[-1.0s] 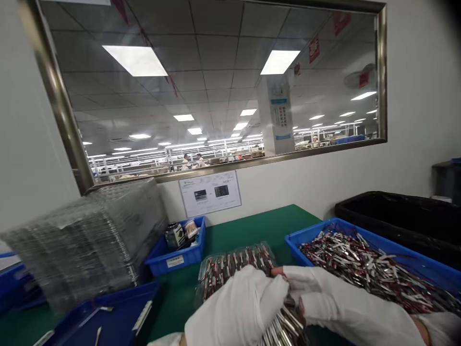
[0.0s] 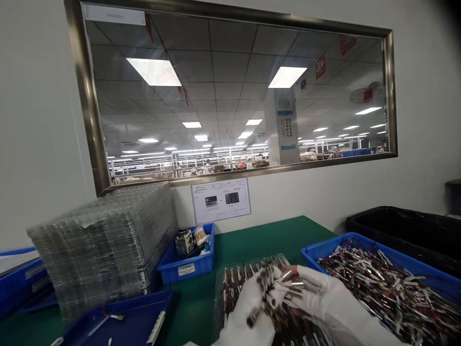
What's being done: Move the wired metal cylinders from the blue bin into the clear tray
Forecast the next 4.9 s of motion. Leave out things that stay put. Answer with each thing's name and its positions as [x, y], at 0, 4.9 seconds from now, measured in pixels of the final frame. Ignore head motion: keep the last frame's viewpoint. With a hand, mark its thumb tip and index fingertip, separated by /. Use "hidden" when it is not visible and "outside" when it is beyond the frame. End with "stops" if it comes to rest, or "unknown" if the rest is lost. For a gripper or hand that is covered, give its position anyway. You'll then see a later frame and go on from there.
bunch of wired metal cylinders: [274, 291] [160, 251]
left hand: [276, 296]/[282, 297] [149, 247]/[156, 241]

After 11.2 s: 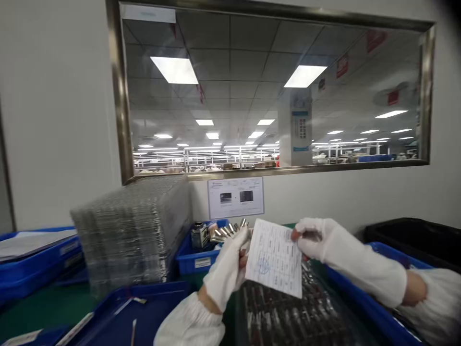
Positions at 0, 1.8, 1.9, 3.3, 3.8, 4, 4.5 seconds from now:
bunch of wired metal cylinders: [230, 234] [253, 245] [254, 245] [249, 252] [242, 251] stops
white paper slip: [275, 257] [284, 259] [286, 259] [292, 249] [289, 246] [287, 244] [286, 240]
left hand: [249, 227]/[255, 241] [276, 259]/[278, 262] [279, 260]/[279, 267] [272, 246]/[273, 250] [267, 244]/[263, 254] [264, 242]/[263, 252] [262, 243]/[262, 250]
right hand: [297, 243]/[295, 241] [303, 267]/[307, 273] [303, 264]/[314, 274] [308, 265]/[323, 280] [299, 255]/[315, 270] [300, 262]/[311, 272] [305, 259]/[306, 261]

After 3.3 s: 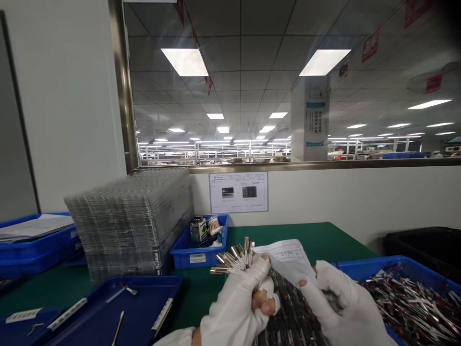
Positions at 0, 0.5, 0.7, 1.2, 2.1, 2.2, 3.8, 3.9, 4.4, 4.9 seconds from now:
bunch of wired metal cylinders: [236, 259] [227, 258] [225, 259] [225, 259] [235, 271] [225, 259] [240, 261] [241, 263] [241, 263] [243, 269]
white paper slip: [288, 261] [284, 257] [282, 255] [281, 250] [266, 255] [270, 252] [279, 260] [281, 262] [283, 262] [285, 258]
left hand: [263, 256]/[265, 259] [257, 253]/[251, 263] [254, 250]/[251, 262] [252, 250]/[251, 258] [271, 261]/[263, 290] [260, 254]/[253, 273] [274, 267]/[268, 281] [276, 268]/[272, 282] [275, 270]/[272, 285] [294, 279]/[288, 275]
right hand: [306, 284]/[324, 306] [296, 270]/[314, 292] [296, 279]/[309, 294] [303, 276]/[304, 279] [285, 272]/[298, 274] [288, 269]/[301, 274] [295, 278]/[290, 271] [294, 277]/[297, 289] [292, 276]/[301, 285] [293, 268]/[312, 284]

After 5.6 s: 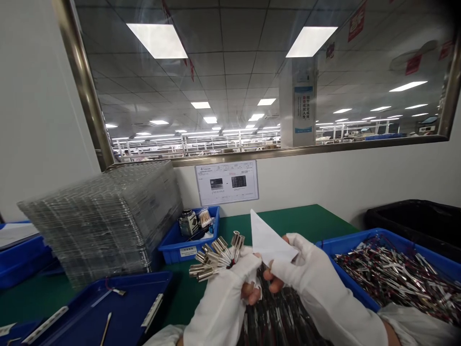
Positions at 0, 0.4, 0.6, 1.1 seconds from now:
bunch of wired metal cylinders: [218, 259] [198, 247] [225, 258] [220, 248]
white paper slip: [269, 242] [274, 242] [271, 243] [270, 257]
left hand: [257, 253]/[253, 270] [240, 236]/[240, 241] [257, 248]/[255, 263] [256, 254]/[244, 267]

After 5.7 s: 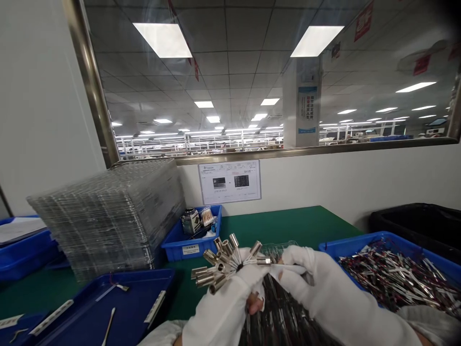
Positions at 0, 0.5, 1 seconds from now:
bunch of wired metal cylinders: [227, 262] [228, 253] [232, 253]
white paper slip: [282, 271] [277, 270] [274, 266]
left hand: [263, 262]/[245, 300] [260, 259]/[251, 279] [261, 257]/[256, 275]
right hand: [279, 268]/[287, 284] [285, 265]/[278, 263] [290, 279]/[270, 258]

